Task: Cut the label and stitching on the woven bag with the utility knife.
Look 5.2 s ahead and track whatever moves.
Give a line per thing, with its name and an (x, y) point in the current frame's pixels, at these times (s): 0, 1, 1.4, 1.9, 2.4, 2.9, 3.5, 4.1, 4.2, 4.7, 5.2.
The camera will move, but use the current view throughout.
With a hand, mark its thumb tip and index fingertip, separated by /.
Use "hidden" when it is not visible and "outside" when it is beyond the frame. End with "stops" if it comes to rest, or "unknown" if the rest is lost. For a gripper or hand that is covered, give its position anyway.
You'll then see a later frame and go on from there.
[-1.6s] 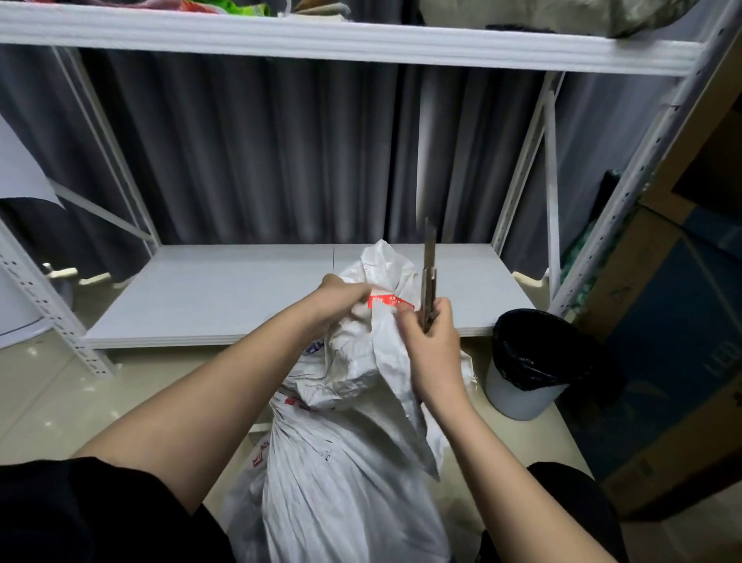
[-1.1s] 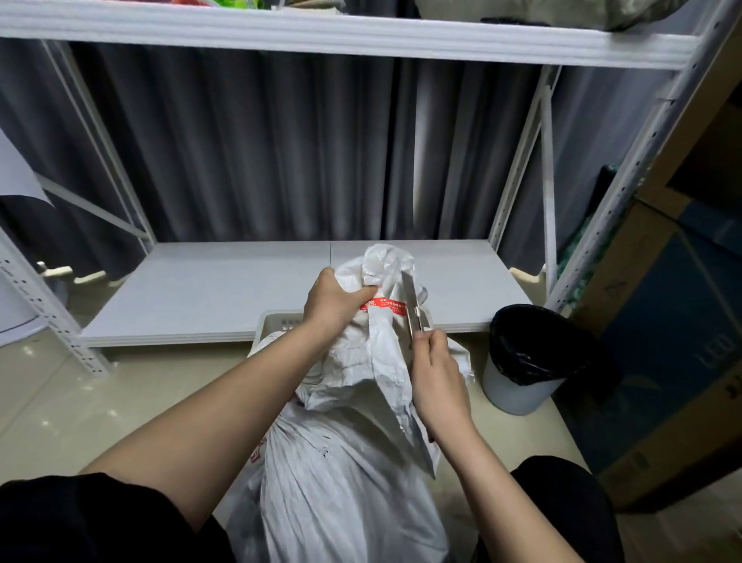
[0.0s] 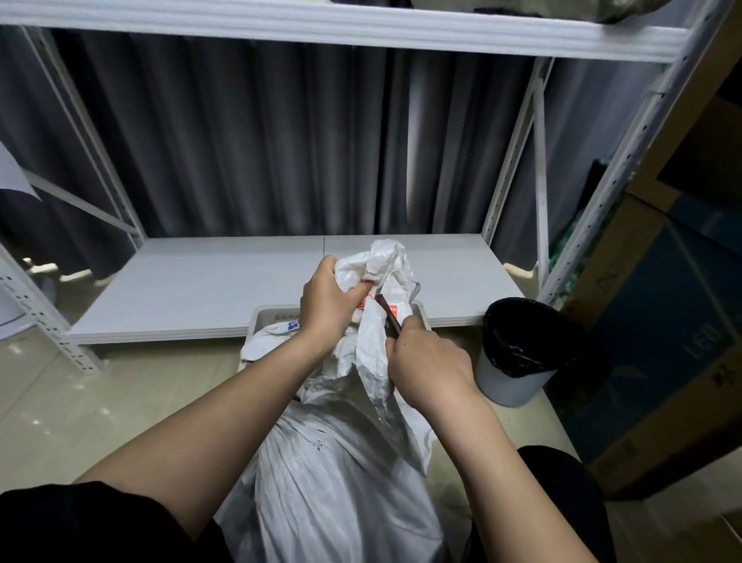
metal utility knife: (394, 323) (434, 287) (420, 274) (433, 263) (423, 285) (416, 326) (401, 337) (433, 289) (424, 296) (434, 298) (441, 319)
left hand: (372, 275)/(347, 275) (353, 261)/(334, 258) (358, 271)/(351, 220) (409, 294)/(386, 273) (369, 334)/(364, 289) (372, 330)/(366, 289) (367, 325)/(377, 290) (395, 328)/(370, 274) (402, 314)/(371, 278) (404, 286)/(388, 301) (395, 279)/(379, 288)
right hand: (399, 329)/(408, 323) (409, 296)/(427, 304) (399, 300)/(419, 301) (413, 295)/(428, 297) (403, 319)/(424, 316) (420, 331)/(431, 332) (417, 342)/(419, 344) (393, 326)/(428, 316) (402, 325)/(428, 323) (423, 330)/(436, 331) (448, 337)/(454, 351)

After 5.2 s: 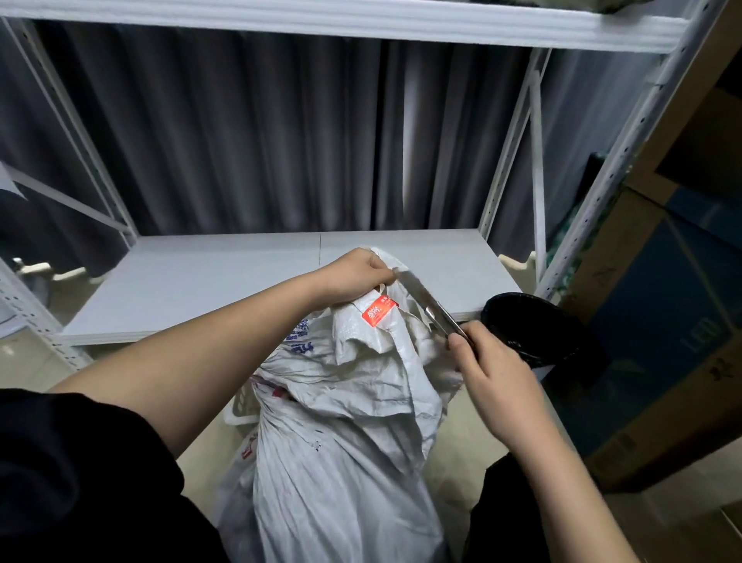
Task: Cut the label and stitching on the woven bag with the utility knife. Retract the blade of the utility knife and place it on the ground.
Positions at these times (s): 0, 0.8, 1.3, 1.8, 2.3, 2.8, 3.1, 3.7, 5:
metal utility knife: (441, 317) (435, 325) (425, 323) (417, 325) (461, 326) (457, 316) (455, 320) (497, 380) (470, 456)
white woven bag: (342, 427) (341, 430) (342, 430) (339, 430) (342, 429) (342, 434) (343, 434) (348, 450) (318, 400)
left hand: (393, 276)/(377, 286) (399, 274)/(378, 295) (406, 279)/(386, 296) (400, 277)/(380, 296) (397, 265)/(383, 296) (384, 291)/(388, 281) (383, 339)/(391, 300) (412, 344)/(417, 316) (461, 444)/(454, 443)
right hand: (449, 335)/(454, 349) (443, 317)/(452, 334) (431, 309)/(448, 327) (435, 319)/(440, 326) (462, 334)/(476, 350) (426, 341)/(443, 336) (449, 317)/(440, 314) (488, 376)/(492, 367) (467, 458)/(471, 454)

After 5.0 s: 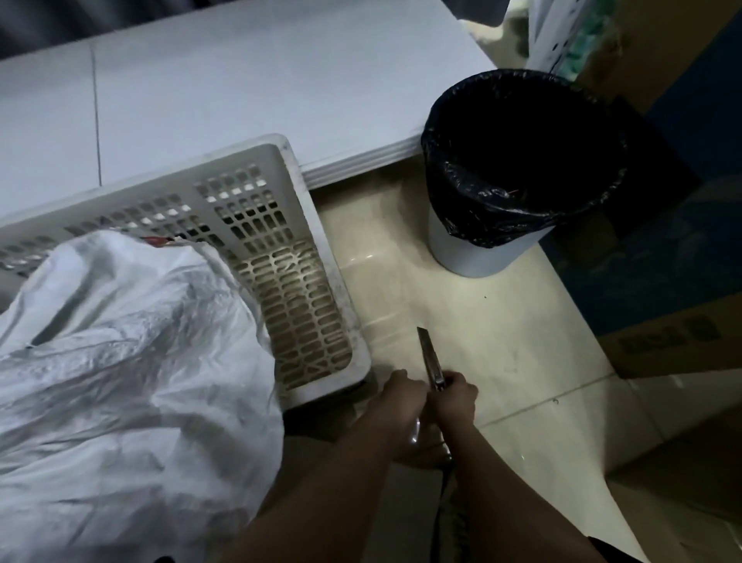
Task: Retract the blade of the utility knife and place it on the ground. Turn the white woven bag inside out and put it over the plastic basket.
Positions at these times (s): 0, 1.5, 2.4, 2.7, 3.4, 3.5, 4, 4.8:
white woven bag: (128, 406) (198, 486) (94, 438) (127, 413) (216, 435) (215, 438) (203, 455) (219, 498)
right hand: (430, 390)/(435, 377) outside unknown

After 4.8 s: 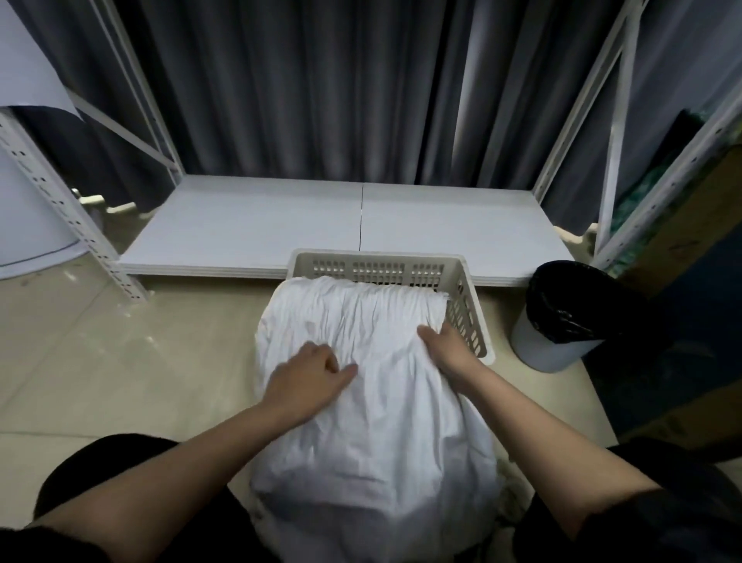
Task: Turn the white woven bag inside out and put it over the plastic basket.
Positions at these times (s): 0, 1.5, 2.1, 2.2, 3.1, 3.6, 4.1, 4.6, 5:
white woven bag: (373, 418) (382, 430) (401, 434) (403, 436) (403, 363) (399, 333) (402, 305) (399, 254) (390, 197)
left hand: (357, 366)/(336, 362) (431, 380)/(414, 374) (434, 275)/(414, 290) (434, 270)/(416, 286) (355, 342)/(352, 236) (319, 186)/(315, 180) (341, 184)/(318, 170) (298, 205)/(294, 204) (276, 29)/(271, 33)
right hand: (419, 327)/(414, 319) (425, 318)/(410, 314) (423, 428)/(459, 416) (435, 422)/(465, 425) (491, 237)/(482, 245) (442, 241)/(447, 226) (483, 277)/(492, 271) (466, 110)/(485, 115) (528, 57)/(534, 67)

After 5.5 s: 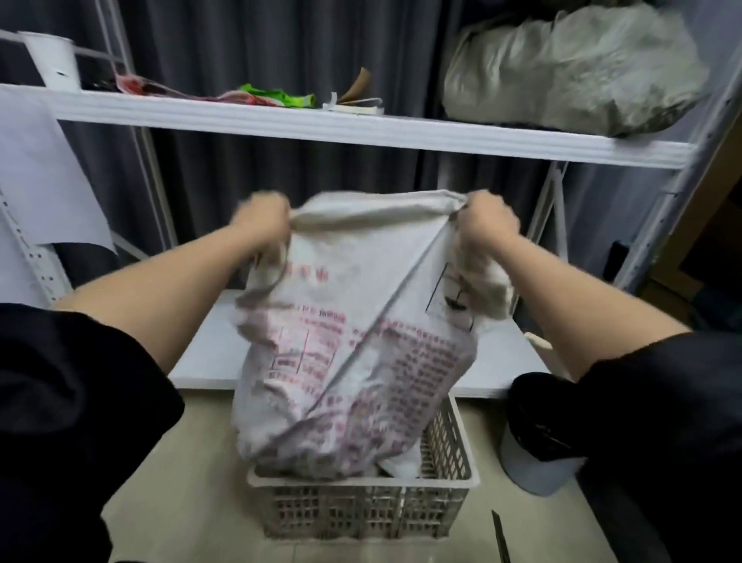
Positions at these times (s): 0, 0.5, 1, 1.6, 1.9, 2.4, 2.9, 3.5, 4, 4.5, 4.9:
white woven bag: (359, 331) (364, 310) (381, 336) (396, 370) (394, 365) (391, 383) (383, 363) (371, 307) (385, 324) (376, 353) (382, 368)
left hand: (286, 227)/(286, 226) (292, 174)/(301, 172) (313, 229)/(303, 219) (366, 290)/(361, 291) (347, 266)/(354, 263) (361, 337)/(359, 275) (350, 295)/(347, 285) (323, 188)/(336, 168) (339, 218)/(346, 207) (320, 245)/(329, 229) (339, 278)/(351, 264)
right hand: (468, 210)/(462, 208) (479, 196)/(468, 183) (459, 238)/(454, 222) (431, 265)/(429, 279) (429, 293)/(451, 221) (430, 348)/(431, 327) (428, 257)/(435, 261) (471, 187)/(466, 177) (471, 219)/(458, 206) (422, 253)/(429, 262) (411, 332)/(420, 264)

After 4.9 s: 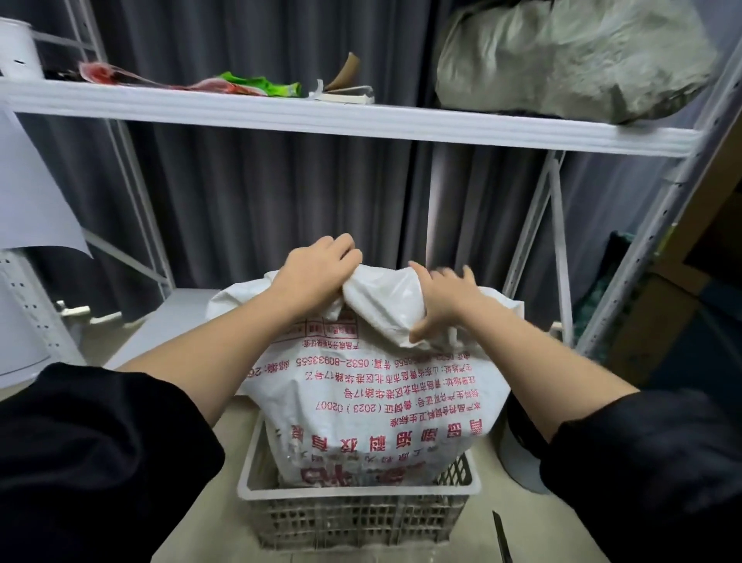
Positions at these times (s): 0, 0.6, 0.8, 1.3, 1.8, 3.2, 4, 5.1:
white woven bag: (377, 377) (385, 398) (386, 399) (378, 370) (377, 324) (364, 357) (366, 386) (368, 332)
left hand: (328, 282)/(342, 266) (337, 364)/(328, 312) (325, 339)/(328, 317) (304, 275)/(309, 261) (298, 204)/(290, 176) (284, 241)/(280, 228) (337, 358)/(327, 280) (323, 217)/(329, 209)
right hand: (408, 338)/(416, 264) (418, 346)/(423, 296) (445, 381)/(448, 321) (445, 294)/(442, 296) (451, 212)/(452, 200) (400, 260)/(400, 267) (404, 322)/(406, 320) (449, 236)/(456, 218)

